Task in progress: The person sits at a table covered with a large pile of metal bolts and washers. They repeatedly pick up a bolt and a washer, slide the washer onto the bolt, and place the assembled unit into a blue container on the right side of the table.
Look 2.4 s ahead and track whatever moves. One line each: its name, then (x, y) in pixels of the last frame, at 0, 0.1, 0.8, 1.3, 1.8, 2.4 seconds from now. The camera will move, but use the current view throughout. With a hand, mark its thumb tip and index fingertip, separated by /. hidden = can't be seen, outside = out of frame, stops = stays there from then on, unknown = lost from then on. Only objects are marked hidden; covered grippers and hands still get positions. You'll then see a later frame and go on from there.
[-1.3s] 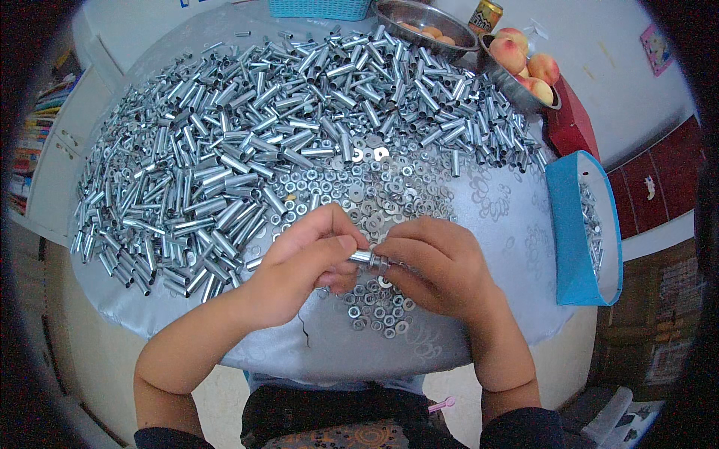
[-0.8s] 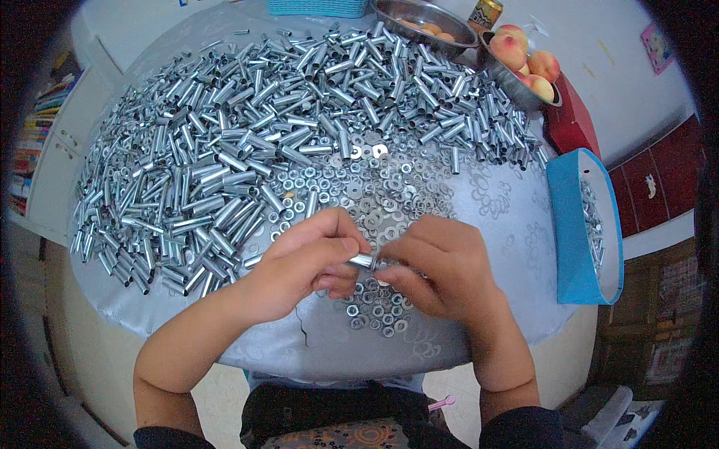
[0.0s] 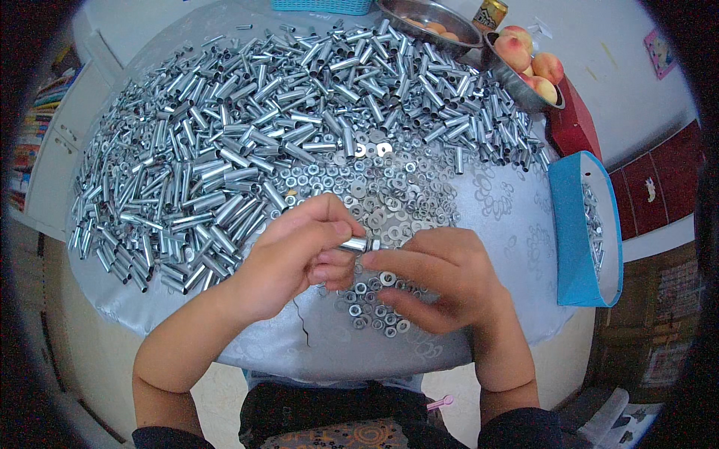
metal sleeve bolt with washer and nut: (358, 244) (358, 248) (358, 242) (364, 249) (370, 248) (474, 143)
left hand: (343, 226)/(357, 235) (346, 232)/(358, 238) (343, 222)/(354, 235) (354, 230)/(362, 237) (352, 233)/(362, 238) (321, 201)/(322, 185)
right hand: (389, 290)/(371, 260) (392, 283)/(374, 248) (393, 288)/(376, 265) (388, 276)/(386, 252) (376, 266)/(384, 236) (506, 156)/(484, 147)

